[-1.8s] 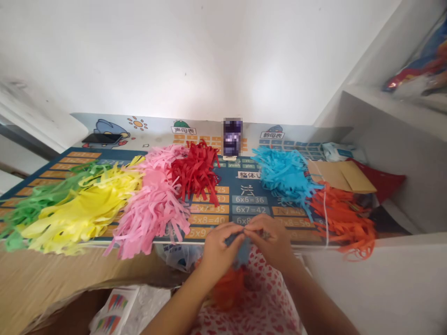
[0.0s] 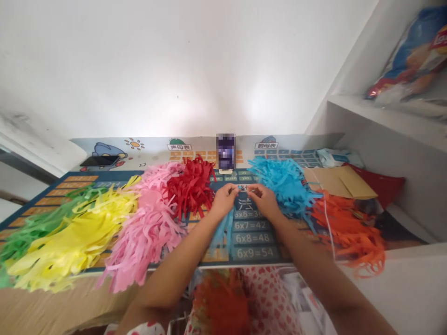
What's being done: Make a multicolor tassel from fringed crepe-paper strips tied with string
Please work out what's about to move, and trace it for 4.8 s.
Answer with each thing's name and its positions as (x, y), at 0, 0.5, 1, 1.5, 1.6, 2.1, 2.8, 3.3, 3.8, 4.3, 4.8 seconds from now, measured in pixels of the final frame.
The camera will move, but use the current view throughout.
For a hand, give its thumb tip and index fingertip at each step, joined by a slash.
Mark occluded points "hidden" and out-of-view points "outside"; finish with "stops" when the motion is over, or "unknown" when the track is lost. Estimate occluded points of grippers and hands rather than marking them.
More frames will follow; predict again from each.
left hand: (238, 190)/(240, 193) (243, 192)/(245, 194) (244, 194)/(246, 196) (240, 195)/(242, 195) (240, 195)/(242, 195) stops
right hand: (248, 192)/(246, 188) (249, 194)/(245, 190) (249, 195)/(245, 193) (248, 194)/(244, 189) (247, 195)/(245, 190) (246, 196)/(245, 193) (246, 197)/(244, 196) stops

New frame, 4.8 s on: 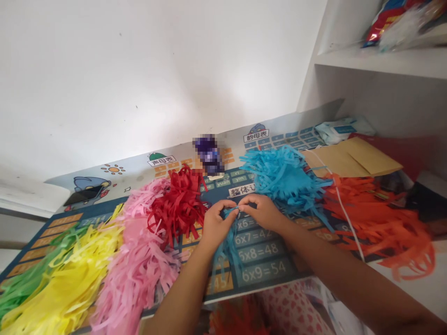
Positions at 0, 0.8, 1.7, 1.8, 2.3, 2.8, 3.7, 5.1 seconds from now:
blue crepe-paper tassel: (228, 246) (229, 247) (236, 284) (237, 283) (237, 276) (226, 281) (221, 313) outside
white string: (348, 218) (348, 218) (348, 218) (348, 218) (346, 223) (335, 203) (293, 266) (288, 276)
left hand: (235, 210)/(235, 206) (237, 214)/(237, 213) (222, 257)/(221, 253) (222, 258)/(222, 254) (228, 257)/(227, 250) (219, 260)/(216, 266) (202, 290)/(203, 281) (232, 321)/(231, 312)
right hand: (240, 206)/(239, 209) (242, 208)/(241, 211) (232, 249)/(225, 252) (233, 250)/(226, 252) (295, 133)/(295, 135) (303, 123)/(303, 127) (221, 286)/(227, 299) (348, 225)/(325, 231)

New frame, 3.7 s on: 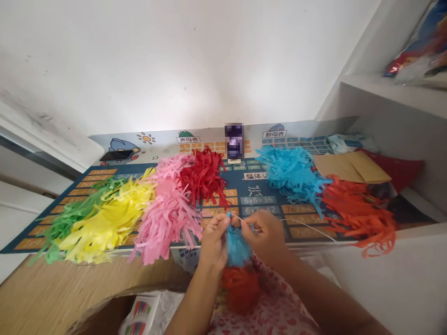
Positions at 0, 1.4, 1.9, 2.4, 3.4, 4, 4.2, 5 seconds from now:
blue crepe-paper tassel: (236, 244) (242, 262) (226, 267) (232, 265) stops
white string: (293, 221) (290, 208) (359, 220) (323, 231) (308, 190) stops
left hand: (232, 219)/(228, 219) (246, 246)/(245, 242) (266, 282)/(267, 287) (215, 169)/(219, 169) (207, 170)/(208, 172) (210, 171)/(211, 173) (208, 171)/(210, 173) (211, 172)/(213, 171)
right hand: (245, 219)/(247, 229) (340, 175)/(325, 183) unknown

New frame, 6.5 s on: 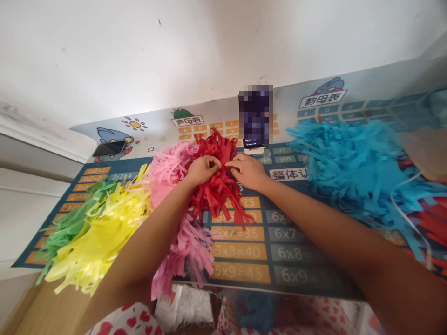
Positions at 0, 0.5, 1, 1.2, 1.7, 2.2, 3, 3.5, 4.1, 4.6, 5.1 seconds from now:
red fringed crepe-paper strip: (219, 179) (219, 179) (219, 179) (219, 179) (219, 179) (219, 179) (219, 179) (219, 179) (219, 179) (214, 174) (200, 164)
left hand: (219, 166)/(220, 168) (219, 167)/(220, 168) (218, 165)/(218, 166) (218, 165)/(217, 166) (217, 165)/(218, 167) (217, 165)/(218, 166) (217, 165)/(218, 166) (217, 165)/(217, 167) (215, 160)/(213, 164) (214, 161)/(213, 164) (190, 139)/(186, 136)
right hand: (233, 168)/(226, 165) (231, 169)/(226, 168) (228, 167)/(227, 169) (231, 166)/(227, 165) (230, 168)/(223, 164) (232, 168)/(225, 162) (229, 170)/(223, 161) (229, 171)/(223, 164) (229, 170)/(222, 165) (221, 158)/(223, 162) (224, 160)/(227, 160)

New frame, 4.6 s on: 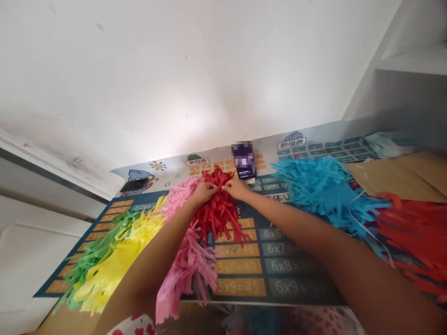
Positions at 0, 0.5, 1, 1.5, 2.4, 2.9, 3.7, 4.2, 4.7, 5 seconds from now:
red fringed crepe-paper strip: (219, 199) (209, 192) (209, 185) (130, 147) (261, 225) (309, 265) (292, 264) (287, 251) (284, 249) (291, 247)
left hand: (219, 191)/(218, 194) (201, 175)/(198, 174) (203, 176)/(202, 176) (130, 137)/(125, 135) (232, 219)/(236, 207) (274, 277)/(284, 262) (270, 290)/(275, 263) (269, 248)/(267, 250) (269, 247)/(264, 241) (275, 258)/(278, 258)
right hand: (224, 189)/(226, 192) (226, 190)/(229, 190) (219, 196)/(215, 192) (227, 212)/(227, 205) (227, 239)/(219, 225) unknown

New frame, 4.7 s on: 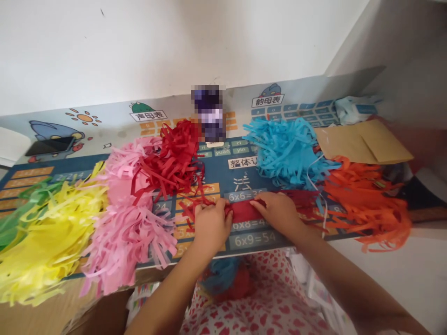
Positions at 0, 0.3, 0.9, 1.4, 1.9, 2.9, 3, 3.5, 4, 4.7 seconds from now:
left hand: (230, 211)/(226, 205) (235, 220)/(237, 219) (227, 224)/(230, 223) (233, 221)/(234, 220) (228, 207)/(222, 215) (237, 214)/(231, 211) (233, 210)/(230, 211) (223, 216)/(227, 215) (223, 210)/(222, 213) (229, 217)/(235, 214)
right hand: (252, 201)/(257, 204) (261, 199)/(263, 195) (265, 212)/(262, 213) (263, 214)/(258, 210) (256, 203)/(260, 205) (259, 204)/(262, 205) (257, 203)/(259, 203) (259, 206)/(256, 206) (259, 203)/(261, 204) (255, 207)/(255, 209)

